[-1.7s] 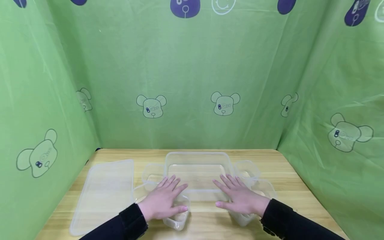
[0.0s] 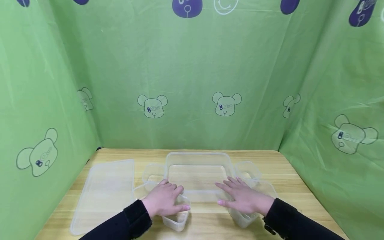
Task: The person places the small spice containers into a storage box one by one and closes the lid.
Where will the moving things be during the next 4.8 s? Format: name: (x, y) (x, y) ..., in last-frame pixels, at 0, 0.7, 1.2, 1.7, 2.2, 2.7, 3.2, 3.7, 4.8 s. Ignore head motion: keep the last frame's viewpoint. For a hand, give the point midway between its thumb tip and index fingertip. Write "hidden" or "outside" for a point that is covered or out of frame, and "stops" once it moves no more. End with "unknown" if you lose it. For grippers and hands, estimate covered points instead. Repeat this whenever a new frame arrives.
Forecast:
right hand: (227, 190) (230, 189) (233, 188) (236, 189) (239, 192) (241, 201) (241, 207) (241, 210) (247, 215)

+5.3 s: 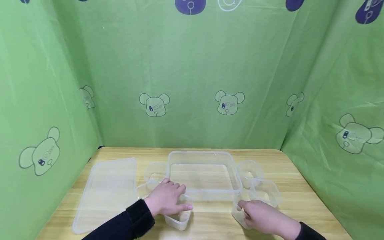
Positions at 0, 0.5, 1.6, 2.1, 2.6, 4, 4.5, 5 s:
small clear plastic spice container: (245, 210) (246, 211) (247, 210) (248, 200) (248, 184) (233, 160) (224, 161) (220, 165)
right hand: (251, 213) (253, 212) (255, 207) (256, 198) (256, 183) (247, 160) (242, 158) (237, 161)

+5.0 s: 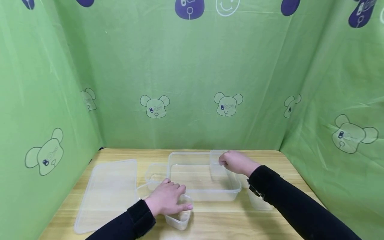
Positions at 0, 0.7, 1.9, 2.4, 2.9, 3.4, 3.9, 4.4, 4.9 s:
right hand: (237, 161) (235, 164) (238, 167) (237, 167) (236, 167) (235, 169) (234, 170) (234, 168) (239, 165)

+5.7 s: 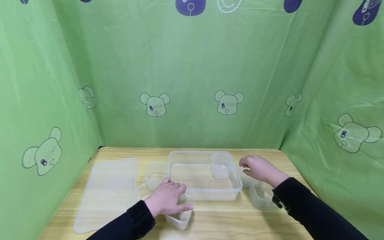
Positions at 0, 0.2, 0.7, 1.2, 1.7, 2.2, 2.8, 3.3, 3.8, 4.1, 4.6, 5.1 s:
small clear plastic spice container: (263, 195) (263, 195) (263, 195) (263, 195) (263, 195) (264, 195) (264, 196) (265, 196) (266, 193) (266, 189) (264, 177) (253, 173)
right hand: (251, 169) (254, 172) (262, 179) (265, 187) (265, 197) (270, 202) (273, 201) (274, 199) (273, 192) (274, 187) (270, 176) (261, 172)

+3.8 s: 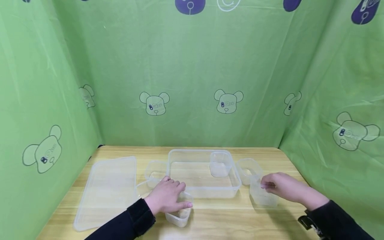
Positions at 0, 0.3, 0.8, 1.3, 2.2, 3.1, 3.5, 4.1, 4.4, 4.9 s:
small clear plastic spice container: (264, 191) (265, 186) (262, 174) (252, 171) (231, 164) (212, 161) (207, 159) (202, 160) (201, 161) (200, 165)
right hand: (272, 190) (272, 185) (268, 174) (260, 170) (241, 162) (219, 160) (216, 159) (209, 160) (209, 162) (208, 164)

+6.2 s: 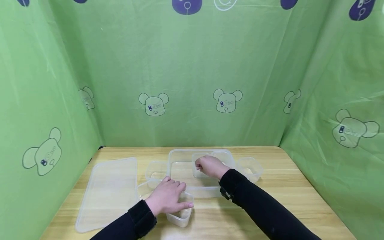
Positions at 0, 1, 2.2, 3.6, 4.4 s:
right hand: (211, 168) (211, 167) (210, 165) (238, 163) (252, 167)

